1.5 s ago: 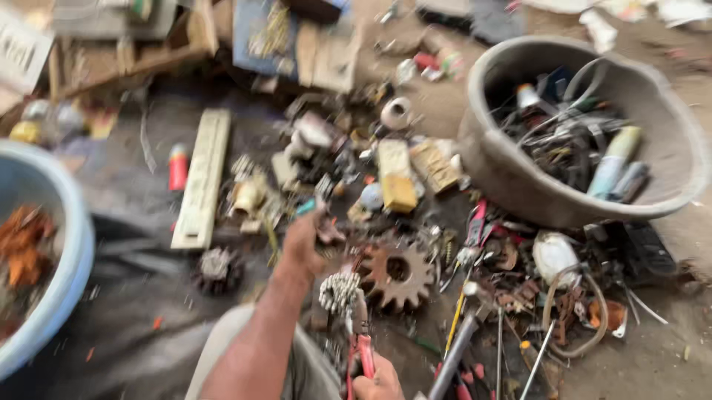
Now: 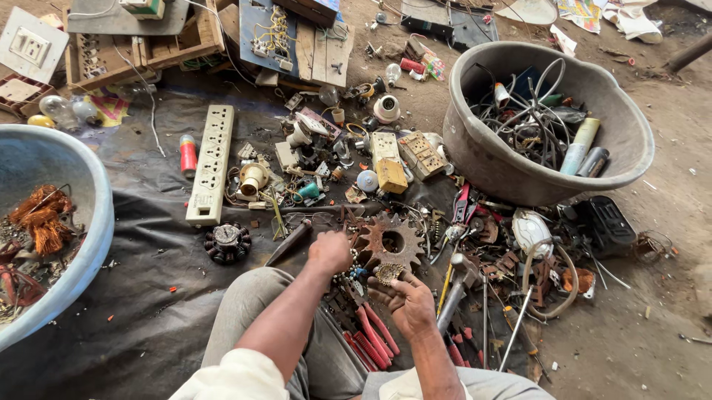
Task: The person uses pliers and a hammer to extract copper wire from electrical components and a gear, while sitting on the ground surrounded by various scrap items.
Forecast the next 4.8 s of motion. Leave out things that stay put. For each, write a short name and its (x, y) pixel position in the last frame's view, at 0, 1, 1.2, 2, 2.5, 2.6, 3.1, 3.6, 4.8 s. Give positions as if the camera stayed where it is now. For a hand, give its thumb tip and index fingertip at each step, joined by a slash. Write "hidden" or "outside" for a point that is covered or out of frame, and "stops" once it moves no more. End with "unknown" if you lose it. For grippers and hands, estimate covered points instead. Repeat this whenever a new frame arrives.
metal hammer: (453, 298) (441, 315) (439, 310) (399, 251) stops
white beaded wire bundle: (355, 270) (347, 252) (345, 253) (362, 233) hidden hidden hidden hidden hidden
left hand: (342, 250)/(341, 246) (359, 229)/(361, 224) (364, 230)/(368, 227) (360, 221)/(367, 223) (271, 179)/(270, 179) (260, 189)/(253, 187) (330, 205)/(330, 209) (311, 190)/(311, 179) (376, 220)/(371, 215)
right hand: (396, 280)/(389, 269) (420, 279)/(419, 276) (435, 235)/(429, 234) (358, 257)/(358, 244) (413, 291)/(420, 277) (404, 289)/(410, 273) (386, 303)/(389, 285) (378, 283)/(379, 262) (435, 227)/(435, 224)

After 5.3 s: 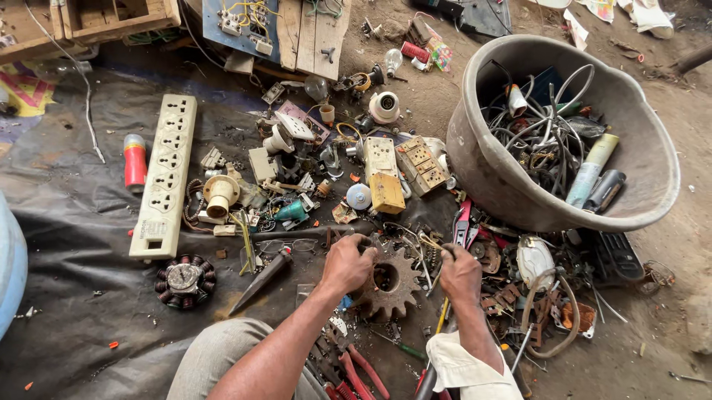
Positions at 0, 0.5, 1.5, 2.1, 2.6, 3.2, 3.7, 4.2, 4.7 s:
short yellowish wire: (429, 241) (430, 240) (433, 247) (428, 243) (431, 286) (403, 282) (355, 254) (354, 254) (374, 264)
left hand: (375, 250)/(366, 240) (376, 253)/(367, 243) (377, 255)/(370, 248) (400, 261)/(401, 237) (404, 282)/(403, 282) (395, 281)/(393, 283) (346, 271)/(349, 263) (348, 270)/(352, 258) (350, 270)/(356, 256)
right hand: (444, 250)/(444, 245) (448, 245)/(447, 240) (448, 250)/(447, 244) (445, 253)/(442, 242) (484, 306)/(483, 297) (413, 291)/(411, 277) (348, 382)/(368, 355) (360, 364)/(385, 342) (346, 370)/(364, 353)

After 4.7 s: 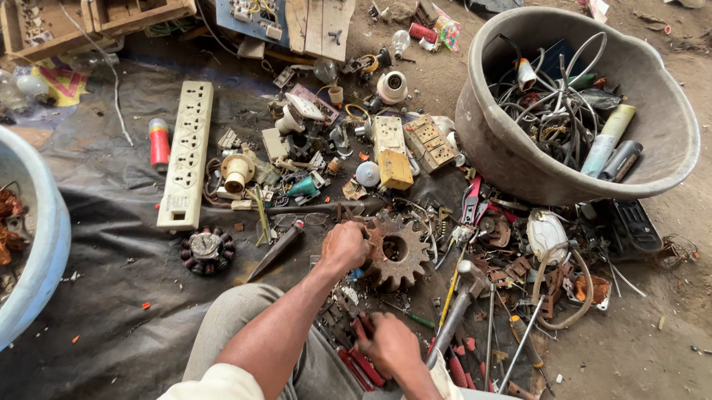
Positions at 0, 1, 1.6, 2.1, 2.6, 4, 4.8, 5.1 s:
short yellowish wire: (383, 240) (423, 261) (416, 257) (410, 258) (414, 257) (411, 258) (420, 293) (421, 309)
left hand: (359, 245)/(365, 233) (405, 274)/(406, 269) (412, 272)/(406, 265) (410, 262)/(407, 259) (411, 262)/(406, 256) (406, 235)/(417, 250) (396, 294)/(396, 290) (389, 303)/(398, 299)
right hand: (357, 339)/(374, 324) (439, 224)/(444, 223) (438, 222)/(441, 220) (441, 228)/(441, 221) (442, 232)/(442, 221) (419, 273)/(424, 252) (448, 289)/(449, 285) (460, 303)/(473, 294)

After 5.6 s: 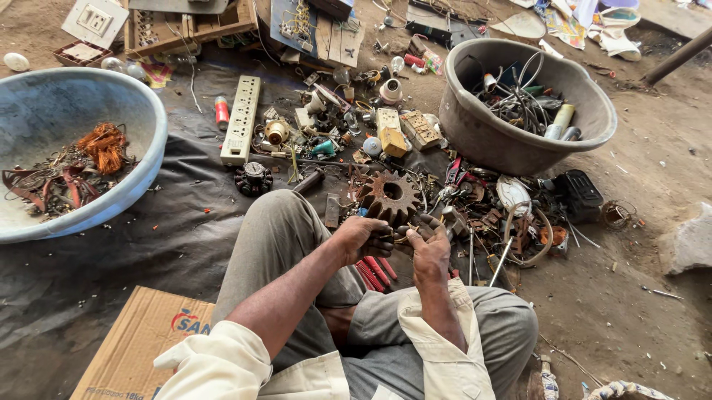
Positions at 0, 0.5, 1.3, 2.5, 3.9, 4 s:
tangled yellowish wire: hidden hidden hidden (408, 191) (416, 183) (415, 176)
left hand: (384, 222)/(389, 230) (396, 224)/(399, 226) (384, 230)/(382, 226) (371, 207)/(368, 215) stops
right hand: (410, 230)/(421, 216) (424, 228)/(436, 209) (403, 237)/(403, 237) (415, 193)/(414, 187) (426, 175)/(431, 167) (427, 170)/(433, 160)

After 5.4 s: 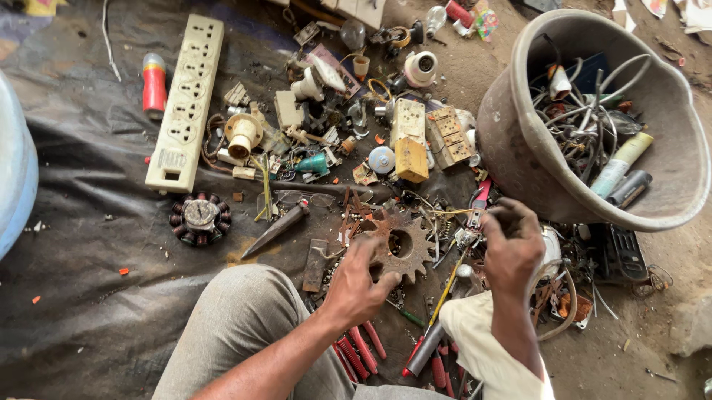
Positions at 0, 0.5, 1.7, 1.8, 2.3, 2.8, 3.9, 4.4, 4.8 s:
tangled yellowish wire: (458, 212) (422, 305) hidden hidden hidden hidden hidden hidden hidden
yellow wire ring: (378, 89) (378, 89) (378, 89) (378, 89) (378, 89) (370, 93) (443, 220) hidden hidden
shiny metal socket: (383, 111) (383, 111) (383, 111) (383, 111) (383, 111) hidden hidden hidden (353, 140)
left hand: (393, 271)/(380, 246) (421, 323)/(422, 317) (304, 221)/(320, 222) (332, 233)/(337, 240) (350, 252)/(343, 241) (361, 269)/(357, 258) (370, 253)/(369, 248) (369, 252)/(368, 248) (363, 250)/(362, 244)
right hand: (487, 221)/(500, 209) (446, 303)/(438, 292) (380, 219)/(383, 214) (389, 195)/(398, 186) (382, 134)/(388, 134) (380, 109)/(375, 115) (449, 227)/(453, 220) (495, 250)/(489, 246) (360, 151)/(371, 137)

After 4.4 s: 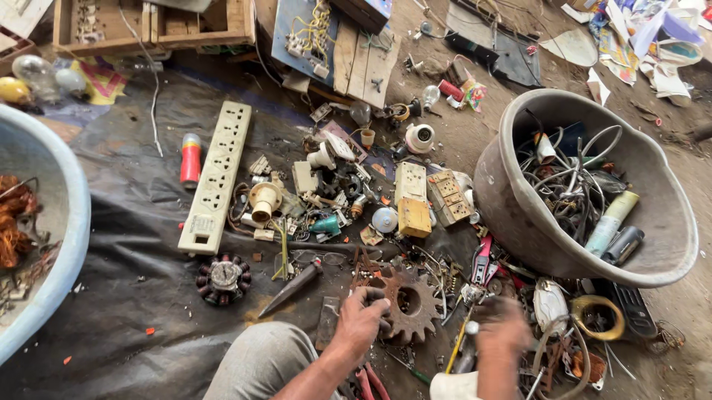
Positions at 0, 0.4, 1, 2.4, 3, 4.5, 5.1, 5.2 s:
shiny metal socket: hidden (371, 198) (399, 284) (429, 349) (438, 343) (393, 373) (424, 369) (424, 363)
left hand: (386, 300)/(385, 296) (380, 297)/(379, 292) (386, 290)/(384, 273) (407, 320)/(407, 321) (380, 288)/(372, 303) (385, 292)/(385, 299) (418, 340)/(425, 330) (405, 356)/(417, 350)
right hand: (508, 296)/(502, 292) (374, 203)/(383, 190) (420, 290)/(409, 291) (420, 363)/(434, 333) (419, 344)/(446, 328) (382, 379)/(397, 368) (411, 372)/(434, 347) (411, 368)/(437, 345)

